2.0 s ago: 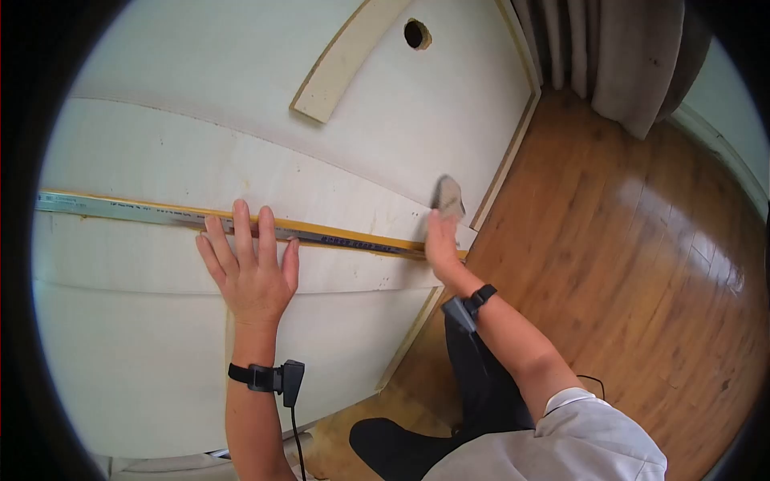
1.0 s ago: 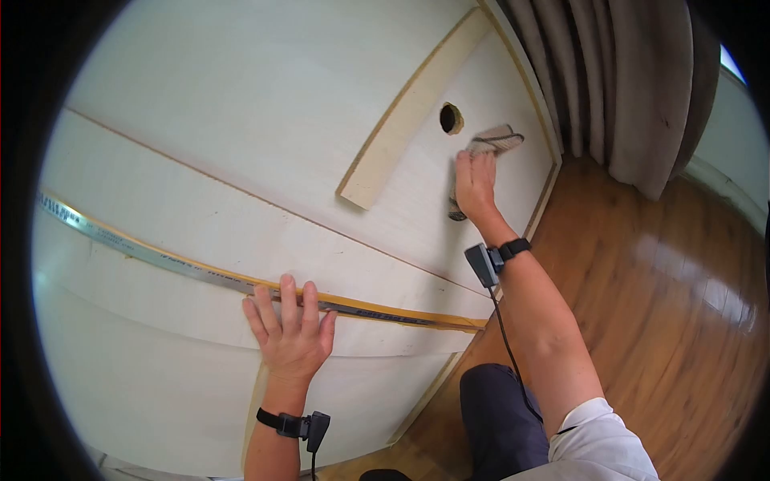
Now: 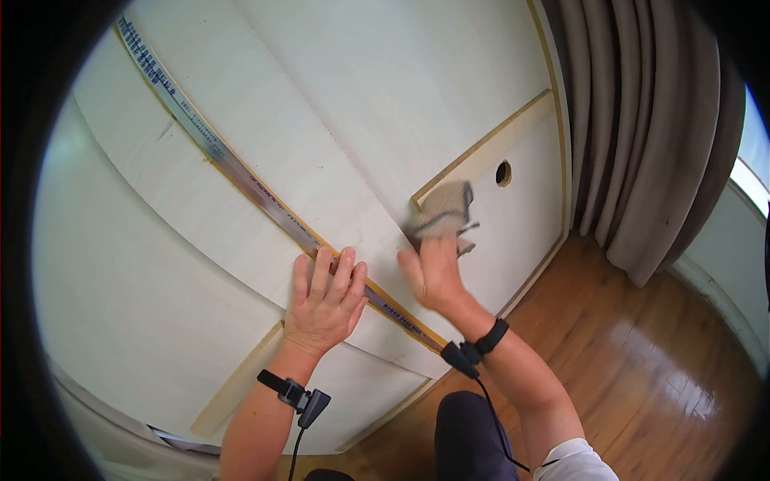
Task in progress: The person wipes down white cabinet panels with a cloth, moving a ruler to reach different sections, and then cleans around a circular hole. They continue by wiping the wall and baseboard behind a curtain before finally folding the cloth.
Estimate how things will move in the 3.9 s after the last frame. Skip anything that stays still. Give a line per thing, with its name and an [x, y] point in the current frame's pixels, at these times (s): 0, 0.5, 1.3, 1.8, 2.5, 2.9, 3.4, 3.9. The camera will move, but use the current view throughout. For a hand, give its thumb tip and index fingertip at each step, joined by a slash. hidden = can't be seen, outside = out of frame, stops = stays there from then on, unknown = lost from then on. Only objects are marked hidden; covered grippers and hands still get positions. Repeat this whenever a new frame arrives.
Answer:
beige cleaning cloth with dark trim: [442, 213] [471, 184] [458, 239] [444, 272] [423, 297] [475, 297] [456, 290] [370, 344]
right hand: [407, 245]/[423, 217] [450, 197]/[445, 197] [434, 251]/[437, 243] [431, 276]/[431, 263] [386, 329]/[395, 304] [460, 287]/[456, 295] [443, 300]/[450, 294] [377, 353]/[376, 339]

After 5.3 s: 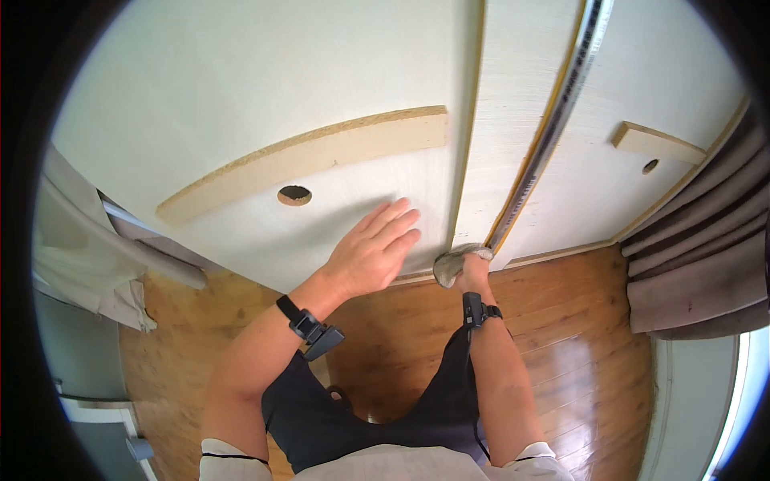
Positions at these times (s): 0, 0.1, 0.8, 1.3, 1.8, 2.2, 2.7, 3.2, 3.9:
beige cleaning cloth with dark trim: [456, 262] [457, 263] [398, 235] [349, 272] [280, 279] [229, 264] [266, 261] [318, 287] [337, 242]
left hand: [402, 253]/[418, 237] [377, 260]/[384, 242] [315, 270]/[304, 255] [306, 287]/[298, 283] [291, 296]/[282, 290] [288, 295]/[277, 284] [281, 281]/[272, 269] [299, 303]/[291, 286] [335, 277]/[331, 264]
right hand: [464, 254]/[466, 247] [465, 253]/[467, 247] [396, 242]/[402, 228] [359, 281]/[348, 268] [304, 285]/[289, 274] [247, 269]/[244, 250] [270, 267]/[272, 260] [318, 292]/[315, 284] [346, 254]/[340, 235]

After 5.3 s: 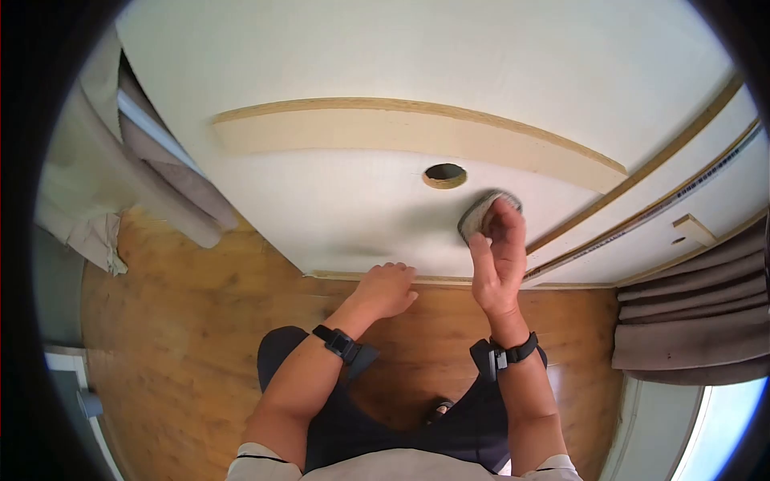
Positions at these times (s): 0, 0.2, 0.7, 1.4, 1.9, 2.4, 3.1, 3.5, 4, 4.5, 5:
beige cleaning cloth with dark trim: [484, 214] [398, 200] [342, 225] [423, 247] [406, 228] [441, 253] [454, 263] [445, 270] [427, 286] [436, 287] [433, 290]
left hand: [410, 295]/[410, 274] [409, 292]/[408, 279] [398, 282]/[399, 268] [402, 284]/[409, 250] [405, 279]/[407, 246] [427, 280]/[428, 245] [430, 283]/[428, 251] [437, 279]/[441, 264] [429, 273]/[435, 279] [420, 255]/[436, 261] [421, 248]/[439, 254]
right hand: [476, 238]/[493, 205] [399, 229]/[413, 175] [352, 251]/[340, 211] [444, 253]/[445, 235] [424, 244]/[417, 222] [441, 281]/[443, 266] [468, 257]/[461, 250] [449, 296]/[436, 279] [444, 297]/[434, 288] [469, 267]/[456, 271] [451, 291]/[444, 289]

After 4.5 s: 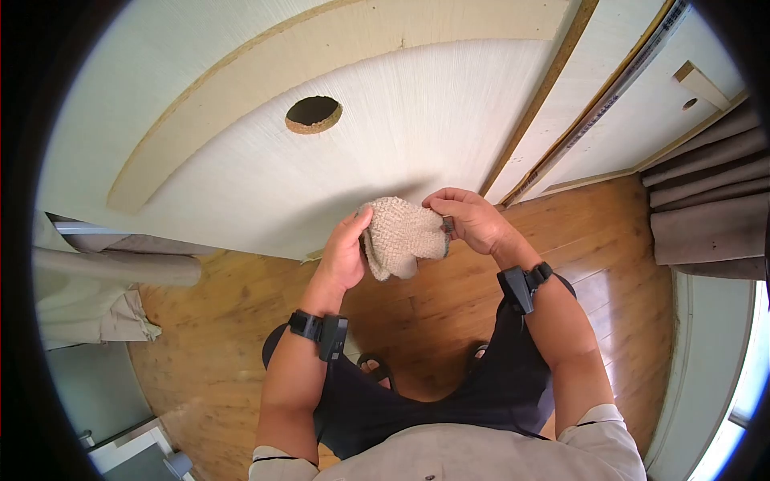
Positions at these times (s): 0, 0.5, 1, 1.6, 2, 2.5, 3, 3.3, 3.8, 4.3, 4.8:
beige cleaning cloth with dark trim: [402, 234] [400, 240] [441, 217] [435, 216] [414, 236] [424, 228] [421, 210] [420, 219] [423, 219] [413, 235] [411, 234]
left hand: [367, 207]/[391, 206] [360, 201]/[390, 197] [389, 227]/[389, 227] [388, 223]/[394, 227] [402, 248]/[406, 234] [384, 224]/[392, 220] [380, 218]/[373, 202] [373, 230]/[370, 208] [374, 229]/[371, 227] [361, 224]/[362, 215] [356, 252]/[355, 224]
right hand: [434, 198]/[424, 208] [425, 232]/[420, 231] [463, 186]/[433, 183] [442, 199]/[437, 204] [441, 214]/[430, 213] [442, 205]/[433, 205] [456, 202]/[469, 188] [463, 210]/[465, 184] [469, 208]/[475, 209] [456, 197]/[457, 206] [458, 215]/[453, 217]

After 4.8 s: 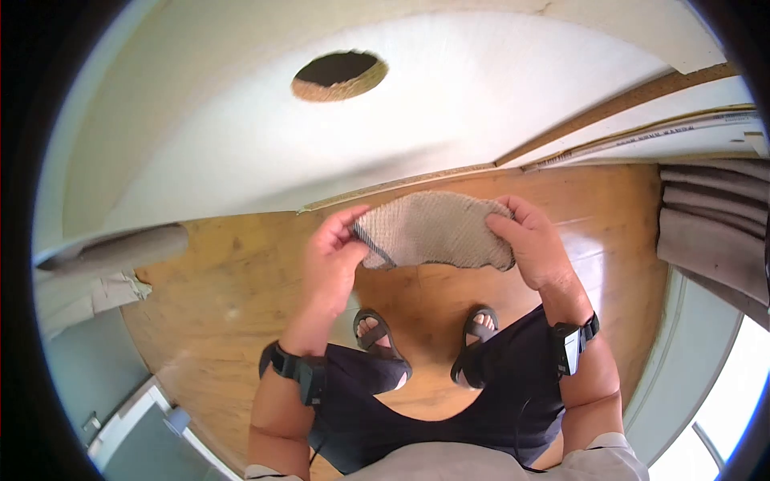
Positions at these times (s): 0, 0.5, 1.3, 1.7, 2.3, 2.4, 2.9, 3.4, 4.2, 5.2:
beige cleaning cloth with dark trim: [433, 231] [441, 309] [586, 396] [684, 339] [711, 281] [706, 281] [705, 293] [678, 230] [673, 153] [711, 143]
left hand: [366, 244]/[366, 208] [405, 325]/[404, 317] [550, 391]/[540, 377] [674, 300]/[661, 291] [696, 223]/[677, 221] [690, 228]/[674, 226] [693, 279]/[687, 276] [668, 234]/[669, 213] [665, 146]/[656, 136] [700, 171]/[716, 142]
right hand: [492, 218]/[484, 215] [467, 318]/[460, 318] [606, 421]/[598, 417] [687, 383]/[686, 374] [729, 320]/[728, 311] [726, 317]/[725, 309] [718, 308]/[716, 306] [686, 249]/[685, 243] [683, 167]/[682, 161] [703, 166]/[715, 146]

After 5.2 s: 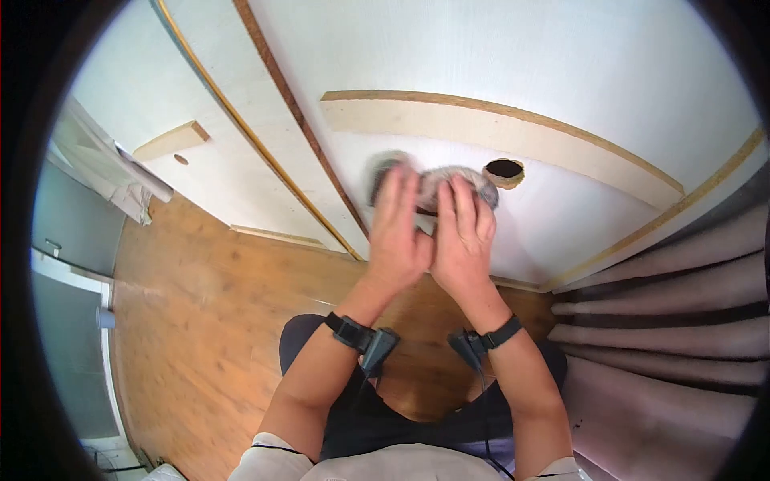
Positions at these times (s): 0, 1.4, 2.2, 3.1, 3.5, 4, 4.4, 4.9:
beige cleaning cloth with dark trim: [433, 184] [571, 249] [414, 237] [437, 256] [467, 265] [563, 254] [535, 282] [513, 407]
left hand: [415, 228]/[411, 172] [461, 261]/[469, 225] [385, 224]/[374, 201] [400, 237]/[398, 218] [422, 234]/[422, 218] [477, 258]/[481, 242] [523, 271]/[521, 246] [532, 253]/[523, 249]
right hand: [438, 226]/[447, 186] [555, 249]/[596, 241] [413, 267]/[408, 248] [443, 247]/[435, 241] [468, 254]/[459, 248] [556, 251]/[560, 254] [542, 285]/[542, 281] [497, 419]/[510, 409]

